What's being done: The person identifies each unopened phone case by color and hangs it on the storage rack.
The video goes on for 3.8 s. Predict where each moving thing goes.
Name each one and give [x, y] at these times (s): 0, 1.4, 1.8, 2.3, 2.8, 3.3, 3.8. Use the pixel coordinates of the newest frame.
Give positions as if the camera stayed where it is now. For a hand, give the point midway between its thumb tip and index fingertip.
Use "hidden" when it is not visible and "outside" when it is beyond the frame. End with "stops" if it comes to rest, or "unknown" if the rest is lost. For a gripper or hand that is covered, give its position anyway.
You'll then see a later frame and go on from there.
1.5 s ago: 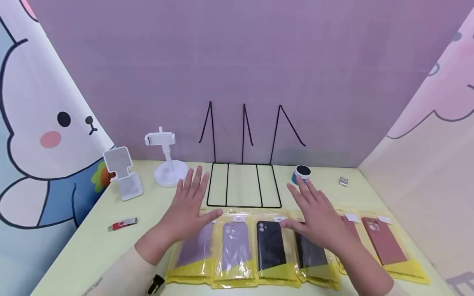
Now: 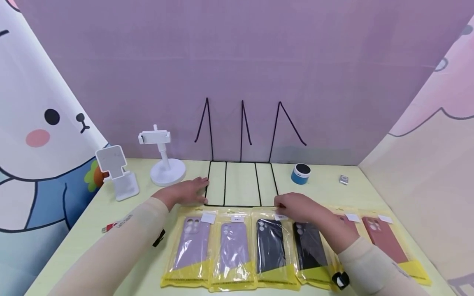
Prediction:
black phone case in yellow pouch: [273, 248] [291, 191] [301, 173] [294, 165] [287, 159] [281, 145] [278, 138]
right hand: [276, 213] [302, 167] [311, 149] [307, 142] [301, 134] [297, 122] [292, 114]

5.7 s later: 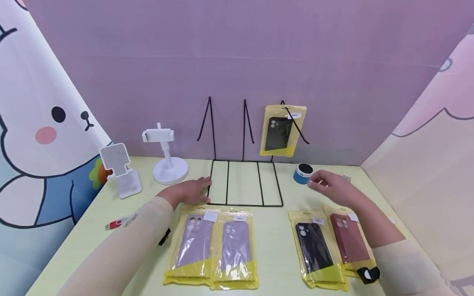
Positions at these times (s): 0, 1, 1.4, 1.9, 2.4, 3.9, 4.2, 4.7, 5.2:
black phone case in yellow pouch: [316, 249] [316, 249] [316, 249] [312, 237] [307, 223] [297, 167] [289, 159] [287, 150] [284, 144]
right hand: [308, 183] [305, 218] [307, 214] [308, 200] [310, 191] [307, 141] [305, 136] [300, 126] [298, 119]

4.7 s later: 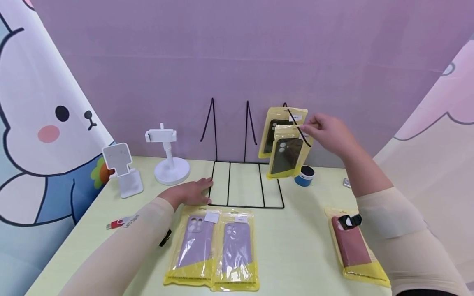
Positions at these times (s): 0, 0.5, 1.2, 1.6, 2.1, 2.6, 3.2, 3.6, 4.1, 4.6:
black phone case in yellow pouch: [289, 152] [287, 146] [289, 142] stops
red phone case in yellow pouch: [353, 244] [353, 244] [353, 244] [353, 244] [353, 244] [353, 244] [354, 245] [350, 240] [328, 230] [307, 226]
right hand: [303, 129] [300, 121] [303, 117] [321, 130] [332, 170] [340, 204] [345, 214] [340, 205] [321, 193] [306, 190]

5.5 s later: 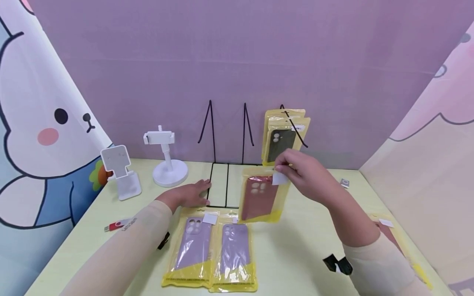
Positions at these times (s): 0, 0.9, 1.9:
red phone case in yellow pouch: [262, 196] [249, 167] [243, 147]
right hand: [275, 170] [258, 143] [253, 126]

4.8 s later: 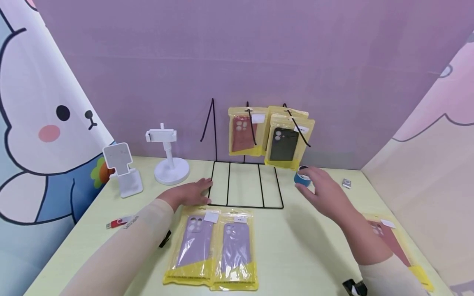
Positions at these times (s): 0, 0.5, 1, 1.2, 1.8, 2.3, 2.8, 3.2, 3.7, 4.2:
red phone case in yellow pouch: [393, 246] [393, 246] [393, 246] [389, 250] [384, 261] [372, 256] [356, 248] [337, 240] [296, 221] [265, 190]
right hand: [296, 180] [344, 193] [368, 211] [368, 216] [370, 226] [357, 220] [333, 207] [317, 197] [292, 186] [273, 164]

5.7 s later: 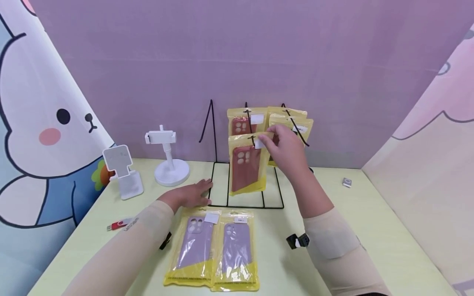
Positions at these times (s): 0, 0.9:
red phone case in yellow pouch: [248, 164] [247, 146]
right hand: [261, 136] [259, 120]

